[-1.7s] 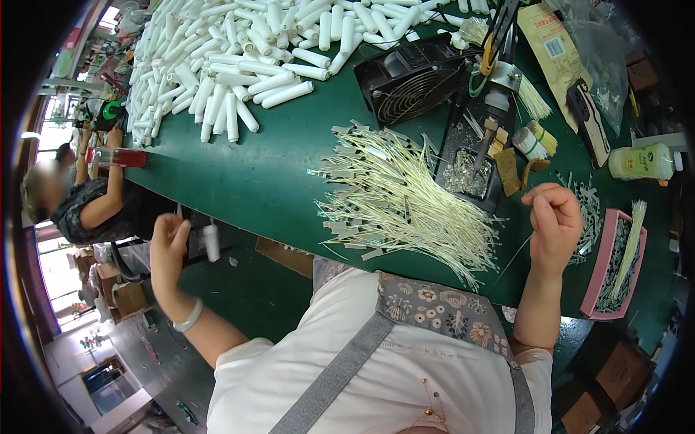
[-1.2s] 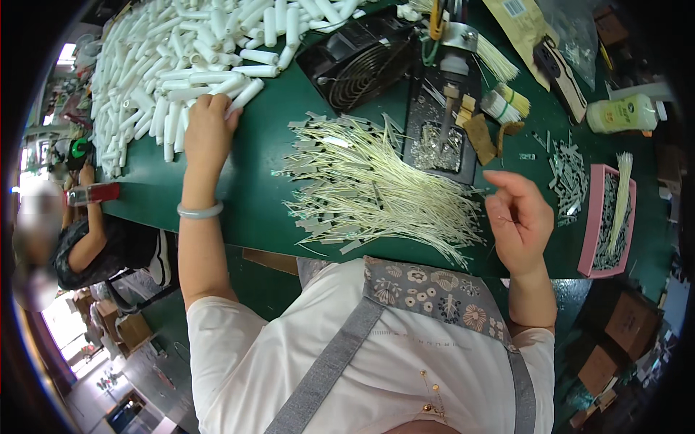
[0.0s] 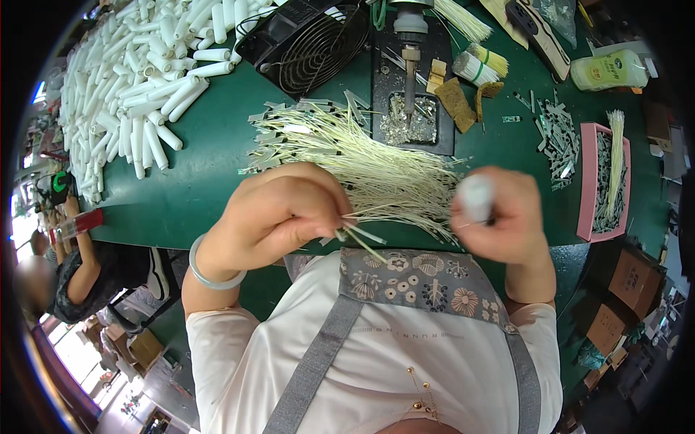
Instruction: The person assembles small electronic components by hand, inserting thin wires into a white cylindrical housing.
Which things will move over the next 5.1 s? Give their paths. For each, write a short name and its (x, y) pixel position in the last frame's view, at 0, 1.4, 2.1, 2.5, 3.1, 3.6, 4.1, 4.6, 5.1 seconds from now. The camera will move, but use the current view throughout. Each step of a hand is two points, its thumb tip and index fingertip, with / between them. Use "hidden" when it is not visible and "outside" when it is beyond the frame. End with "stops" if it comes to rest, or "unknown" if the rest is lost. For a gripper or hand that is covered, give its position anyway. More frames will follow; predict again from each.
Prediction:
white cylindrical housing: (476, 200) (414, 192) (411, 195) (414, 192) (408, 180) (406, 173) (406, 171) (401, 181) (402, 174)
small circuit board with thin wires: (356, 235) (382, 194) (380, 194) (380, 187) (383, 171) (381, 163) (382, 158) (376, 169) (380, 163)
thin silver solder wire: (469, 225) hidden hidden hidden (422, 147) (418, 142) (417, 137) (417, 142) (416, 146)
left hand: (330, 229)/(327, 225) (375, 181)/(370, 173) (388, 173)/(381, 172) (384, 165)/(372, 165) (389, 148)/(377, 150) (386, 143)/(379, 143) (384, 140)/(382, 137) (380, 149)/(375, 149) (386, 139)/(381, 141)
right hand: (450, 220)/(455, 204) (406, 222)/(406, 177) (393, 224)/(419, 187) (416, 218)/(439, 181) (429, 163)/(436, 154) (429, 154)/(439, 147) (429, 148)/(442, 143) (414, 186)/(425, 170) (427, 155)/(435, 145)

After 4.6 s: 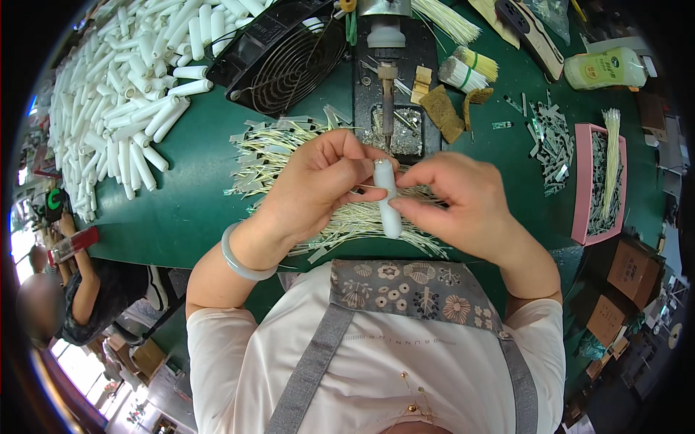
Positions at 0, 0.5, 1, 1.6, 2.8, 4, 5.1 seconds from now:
white cylindrical housing: (388, 199) (388, 192) (389, 188) (386, 196) (383, 196) (393, 195) (396, 183)
small circuit board with thin wires: (362, 188) (365, 180) (369, 176) (366, 185) (359, 197) (368, 188) (372, 175)
thin silver solder wire: (402, 159) (402, 163) (401, 155) (408, 195) (404, 217) (401, 174) (399, 153)
left hand: (365, 166)/(360, 167) (371, 155)/(366, 158) (374, 151)/(366, 157) (367, 160)/(363, 165) (360, 171)/(355, 176) (368, 166)/(369, 168) (373, 149)/(370, 154)
right hand: (401, 203)/(412, 186) (413, 172)/(421, 162) (416, 163)/(421, 161) (400, 199)/(412, 183) (389, 213)/(408, 193) (413, 180)/(426, 173) (415, 159)/(430, 154)

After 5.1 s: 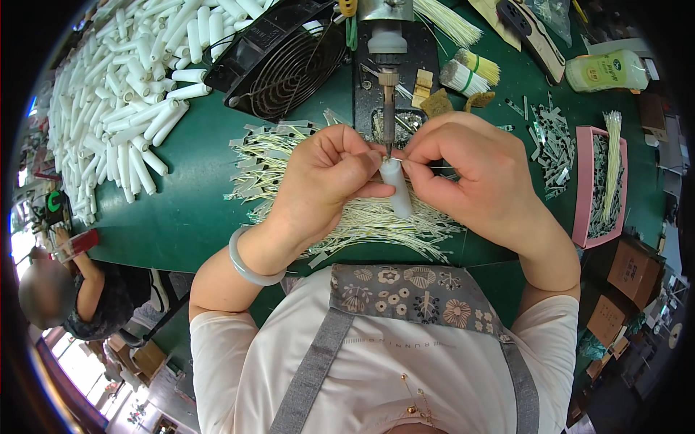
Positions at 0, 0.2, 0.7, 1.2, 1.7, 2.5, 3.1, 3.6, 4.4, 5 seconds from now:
white cylindrical housing: (396, 189) (397, 188) (391, 202) (390, 206) (395, 191) (397, 191) (387, 230) (373, 242) hidden hidden
white cylindrical housing: (160, 118) (160, 118) (160, 118) (160, 118) (160, 118) (160, 118) (160, 118) (160, 118) (160, 118) (240, 194)
small circuit board with thin wires: (372, 180) (374, 179) (367, 194) (365, 196) (370, 181) (372, 181) (360, 224) (339, 242) hidden hidden
thin silver solder wire: (400, 158) (399, 159) (430, 195) (402, 183) (400, 163) (403, 161) (438, 226) (418, 271) hidden hidden
left hand: (373, 154)/(371, 159) (374, 154)/(372, 159) (366, 171)/(363, 173) (364, 173)/(365, 179) (371, 155)/(369, 160) (375, 154)/(371, 162) (356, 198)/(352, 207) (332, 219)/(329, 226) (157, 181)/(137, 170) (217, 188)/(219, 162)
right hand: (416, 165)/(431, 160) (416, 165)/(431, 160) (425, 197)/(435, 189) (415, 193)/(421, 177) (418, 170)/(420, 162) (413, 166)/(424, 161) (405, 231)/(440, 224) (381, 266)/(427, 265) (402, 258)/(404, 246) (377, 242)/(372, 212)

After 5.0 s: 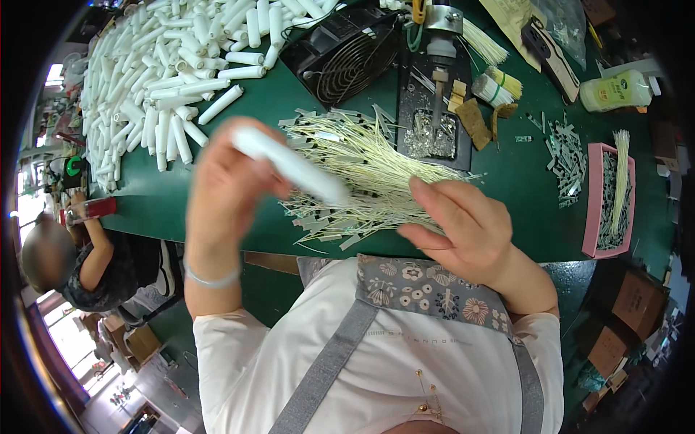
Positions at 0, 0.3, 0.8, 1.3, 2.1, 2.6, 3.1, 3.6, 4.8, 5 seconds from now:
white cylindrical housing: (289, 165) (399, 273) (482, 246) (406, 232) (413, 226) (392, 237) (409, 242) (460, 223) (426, 197) (424, 196)
small circuit board with thin wires: hidden hidden hidden (273, 228) (271, 170) (259, 151) stops
small circuit board with thin wires: hidden hidden hidden hidden hidden hidden (320, 207) (262, 291) (408, 211) (402, 210)
left hand: (269, 155)/(272, 134) (379, 214)/(386, 218) (317, 178)/(315, 158) (267, 209)/(250, 202) (275, 183)/(269, 172) (317, 204)/(317, 193) (312, 203)/(310, 193) (268, 241)/(255, 244) (402, 189)/(397, 189) (405, 183)/(398, 189)
right hand: (410, 227)/(412, 190) (410, 255)/(406, 234) (437, 238)/(452, 219) (406, 222)/(411, 213) (419, 209)/(418, 196) (409, 227)/(406, 219) (415, 224)/(412, 218) (441, 201)/(446, 190) (412, 222)/(438, 211) (414, 218)/(436, 210)

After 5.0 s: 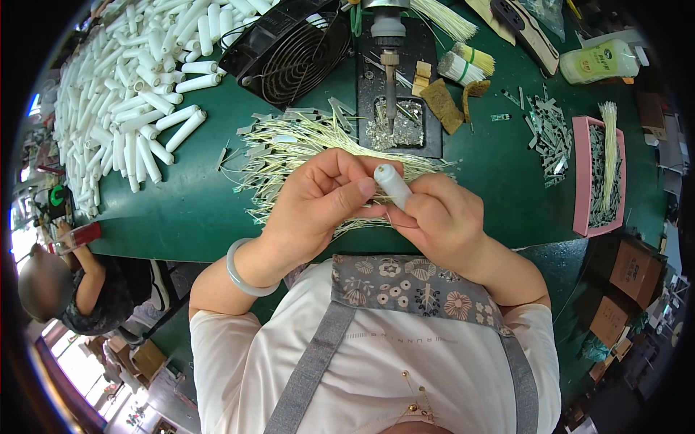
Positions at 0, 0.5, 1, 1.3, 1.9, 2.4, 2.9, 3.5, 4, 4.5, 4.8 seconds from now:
small circuit board with thin wires: (369, 206) (365, 185) (369, 177) (370, 170) (369, 171) (368, 171) (367, 184) (373, 191) (366, 192) (367, 183) (367, 178)
thin silver solder wire: hidden hidden (408, 171) (406, 153) (403, 143) (419, 181) (409, 203) (426, 189) (416, 211) (410, 169) (402, 154)
left hand: (369, 177)/(364, 185) (364, 163)/(359, 168) (369, 152)/(367, 159) (369, 146)/(368, 151) unknown
right hand: (387, 212)/(408, 202) (436, 220)/(437, 210) (420, 179)/(424, 170) (416, 159)/(421, 150) (417, 149)/(422, 146) (411, 184)/(425, 167) (400, 197)/(405, 187) (405, 189)/(415, 174) (396, 209)/(414, 194) (423, 175)/(433, 167) (416, 158)/(425, 152)

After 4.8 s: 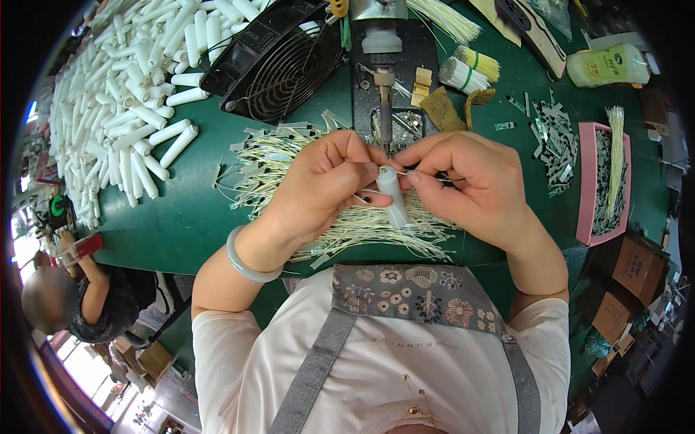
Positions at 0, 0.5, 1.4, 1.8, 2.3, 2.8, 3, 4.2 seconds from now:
white cylindrical housing: (392, 196) (392, 192) (391, 197) (380, 227) (312, 293) (360, 257) (379, 236) (396, 193)
small circuit board with thin wires: (365, 196) (365, 192) (365, 197) (337, 242) (267, 314) (321, 260) (341, 238) (368, 190)
thin silver solder wire: (401, 173) (400, 164) (437, 193) (424, 251) (375, 303) (413, 274) (437, 237) (404, 161)
left hand: (371, 168)/(360, 171) (368, 164)/(363, 165) (368, 168)/(363, 171) (344, 202)/(335, 207) (256, 273)/(254, 281) (320, 229)/(310, 235) (342, 204)/(336, 206) (373, 161)/(365, 164)
right hand: (415, 176)/(425, 170) (418, 171)/(428, 166) (426, 193)/(445, 186) (396, 259)/(424, 239) (350, 307)/(373, 294) (387, 280)/(408, 259) (432, 242)/(434, 228) (423, 167)/(423, 162)

